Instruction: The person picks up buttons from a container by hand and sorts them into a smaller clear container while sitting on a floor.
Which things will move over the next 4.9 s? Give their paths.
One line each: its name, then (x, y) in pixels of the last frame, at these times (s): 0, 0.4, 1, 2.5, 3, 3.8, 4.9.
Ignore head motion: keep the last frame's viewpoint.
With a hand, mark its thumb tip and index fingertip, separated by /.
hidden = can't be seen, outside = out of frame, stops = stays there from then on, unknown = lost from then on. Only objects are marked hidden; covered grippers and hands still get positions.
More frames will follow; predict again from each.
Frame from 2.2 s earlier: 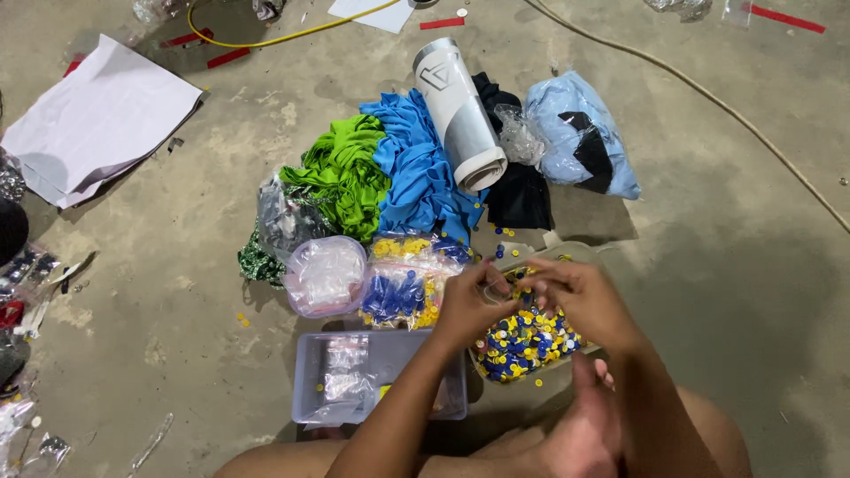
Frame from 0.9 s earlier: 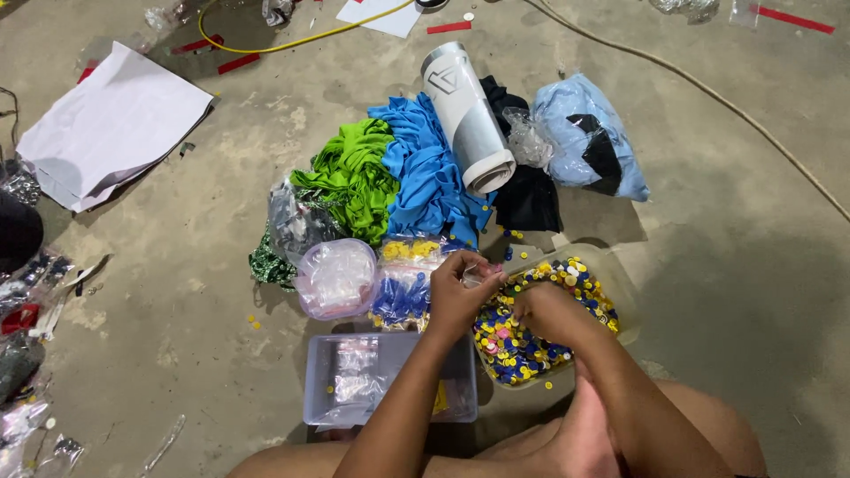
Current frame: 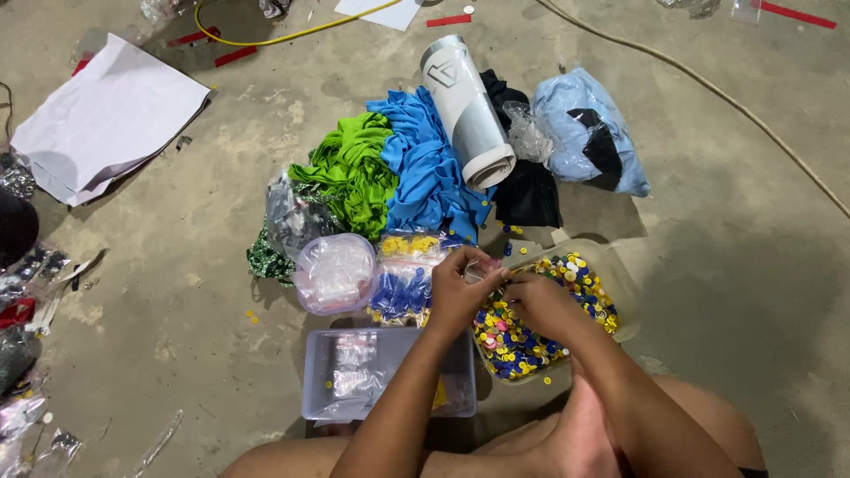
small clear plastic bag: (479, 271) (482, 272) (479, 272) (493, 283) (470, 268) (473, 269) (477, 271)
left hand: (505, 270)/(489, 262) (507, 270)/(492, 263) (507, 277)/(490, 266) (522, 295)/(505, 278) (499, 265)/(479, 256) (503, 268)/(485, 258) (507, 271)/(488, 263)
right hand: (512, 299)/(505, 303) (494, 315)/(492, 304) (505, 302)/(500, 292) (524, 273)/(523, 265) (499, 311)/(496, 311) (494, 317)/(485, 315) (497, 326)/(501, 332)

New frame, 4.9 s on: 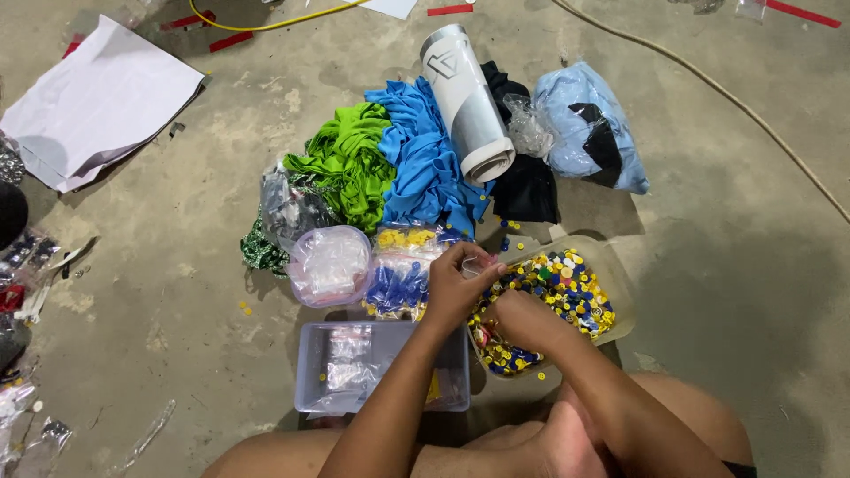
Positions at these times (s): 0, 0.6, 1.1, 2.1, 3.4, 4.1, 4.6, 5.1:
small clear plastic bag: (475, 267) (485, 275) (494, 285) (464, 264) (470, 266) (472, 267) (498, 282) (471, 264)
left hand: (505, 267)/(487, 259) (516, 289)/(496, 270) (520, 297)/(508, 280) (494, 257)/(473, 249) (499, 263)/(480, 257) (502, 271)/(483, 261) (522, 295)/(509, 285) (503, 264)/(482, 254)
right hand: (493, 322)/(498, 328) (530, 280)/(530, 265) (509, 289)/(497, 279) (510, 293)/(503, 284) (491, 312)/(491, 310) (514, 292)/(510, 282) (513, 283)/(509, 265) (500, 315)/(498, 310)

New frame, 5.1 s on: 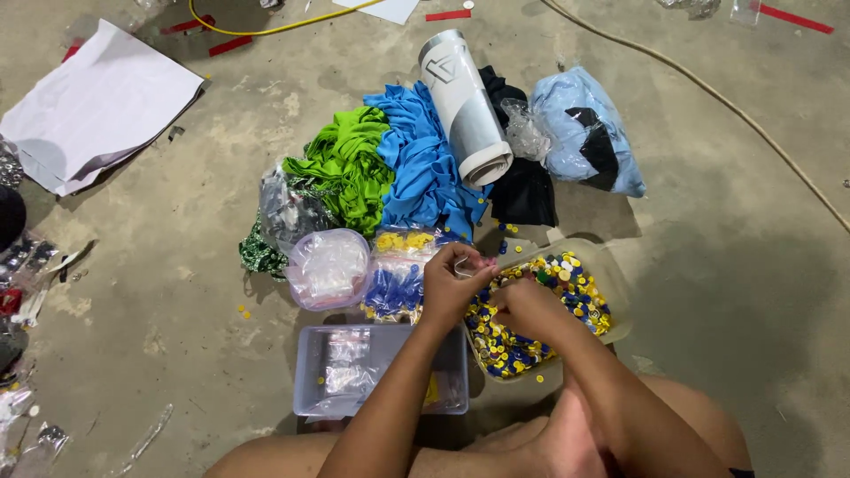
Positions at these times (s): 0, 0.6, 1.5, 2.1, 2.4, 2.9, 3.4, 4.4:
right hand: (497, 318)/(495, 312) (493, 302)/(491, 298) (492, 312)/(487, 301) (497, 326)/(509, 325) (511, 310)/(507, 301) (518, 297)/(506, 291) (498, 297)/(502, 305) (518, 283)/(515, 270)

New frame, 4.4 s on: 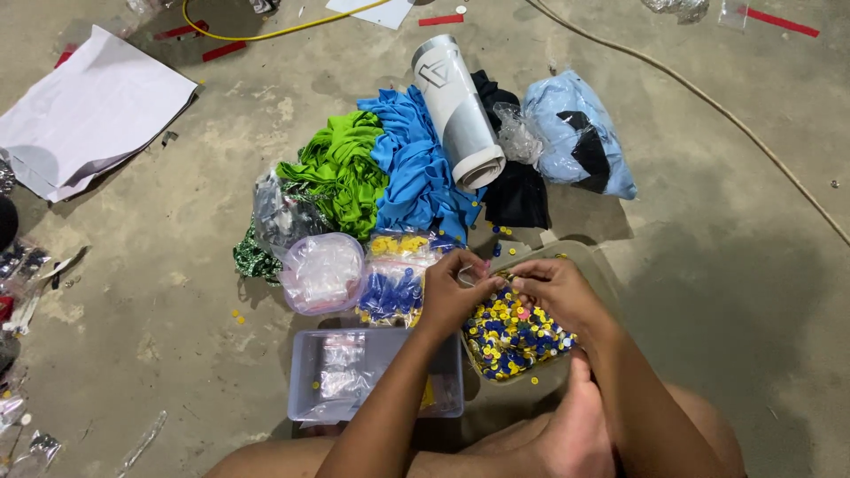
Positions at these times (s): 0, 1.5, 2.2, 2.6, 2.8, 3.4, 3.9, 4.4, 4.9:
small clear plastic bag: (471, 275) (494, 292) (479, 280) (475, 277) (471, 277) (471, 276) (471, 275) (470, 274) (495, 293)
left hand: (502, 281)/(484, 270) (523, 295)/(505, 290) (511, 289)/(493, 278) (503, 282)/(487, 270) (500, 280)/(485, 269) (501, 278)/(484, 267) (500, 276)/(483, 266) (499, 280)/(483, 270) (519, 305)/(505, 294)
right hand: (513, 285)/(510, 273) (506, 291)/(516, 283) (544, 268)/(552, 261) (496, 304)/(503, 311) (486, 313)/(496, 311) (474, 320)/(488, 312) (492, 304)/(494, 298) (524, 295)/(522, 290) (526, 290)/(520, 282)

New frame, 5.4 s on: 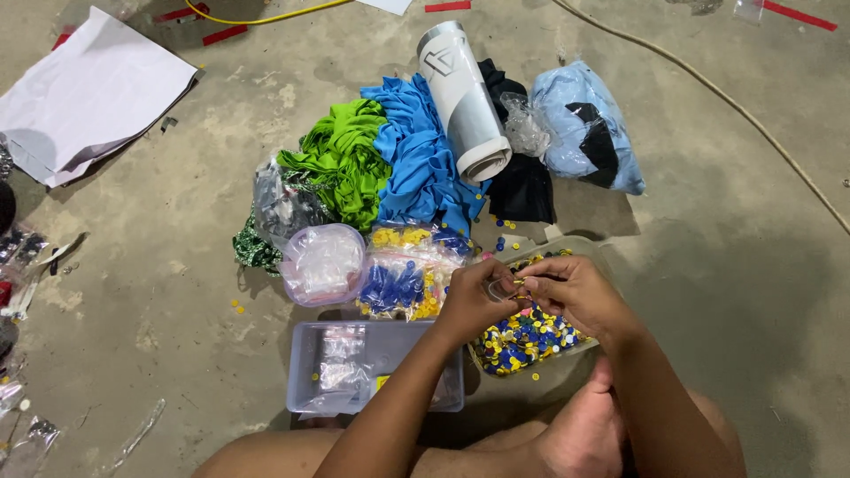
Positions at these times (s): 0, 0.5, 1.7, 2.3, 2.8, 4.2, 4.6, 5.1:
small clear plastic bag: (499, 288) (501, 289) (509, 293) (505, 290) (478, 269) (481, 270) (462, 269) (458, 261)
left hand: (520, 301)/(511, 288) (523, 298)/(510, 288) (530, 305)/(515, 291) (532, 302)/(515, 290) (497, 256)/(491, 249) (489, 260)/(484, 267) (472, 257)/(474, 247) (482, 263)/(474, 252)
right hand: (526, 283)/(518, 274) (528, 285)/(520, 278) (525, 284)/(521, 275) (523, 277)/(522, 267) (499, 293)/(504, 257) (497, 291)/(495, 281) (539, 292)/(542, 281) (533, 291)/(512, 280)

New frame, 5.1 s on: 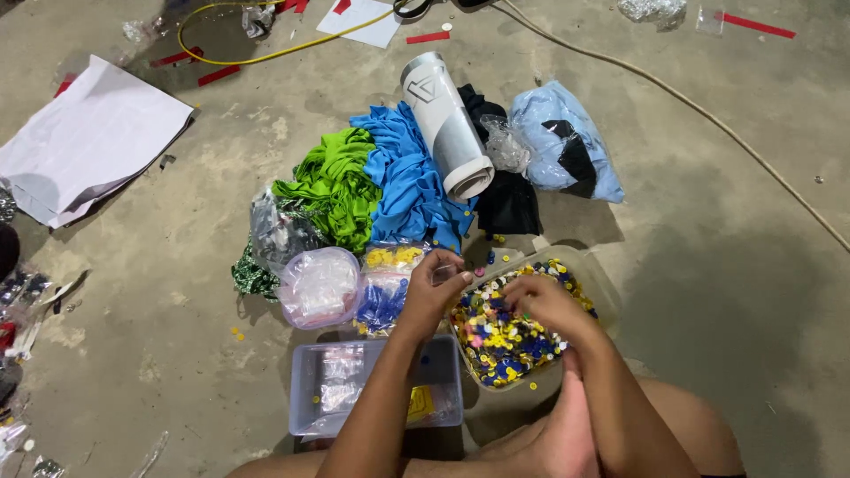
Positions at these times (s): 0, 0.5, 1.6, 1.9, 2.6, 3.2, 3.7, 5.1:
small clear plastic bag: (448, 275) (452, 279) (456, 282) (474, 292) (448, 276) (443, 274) (448, 276) (482, 296)
left hand: (470, 276)/(462, 266) (485, 285)/(468, 274) (487, 289)/(474, 278) (498, 310)/(487, 289) (475, 277)/(464, 265) (471, 274)/(461, 264) (473, 275)/(465, 267) (509, 306)/(499, 293)
right hand: (523, 300)/(503, 291) (518, 305)/(507, 293) (496, 324)/(493, 327) (506, 285)/(507, 275) (495, 311)/(487, 298) (515, 292)/(510, 284) (485, 315)/(478, 301) (496, 296)/(499, 287)

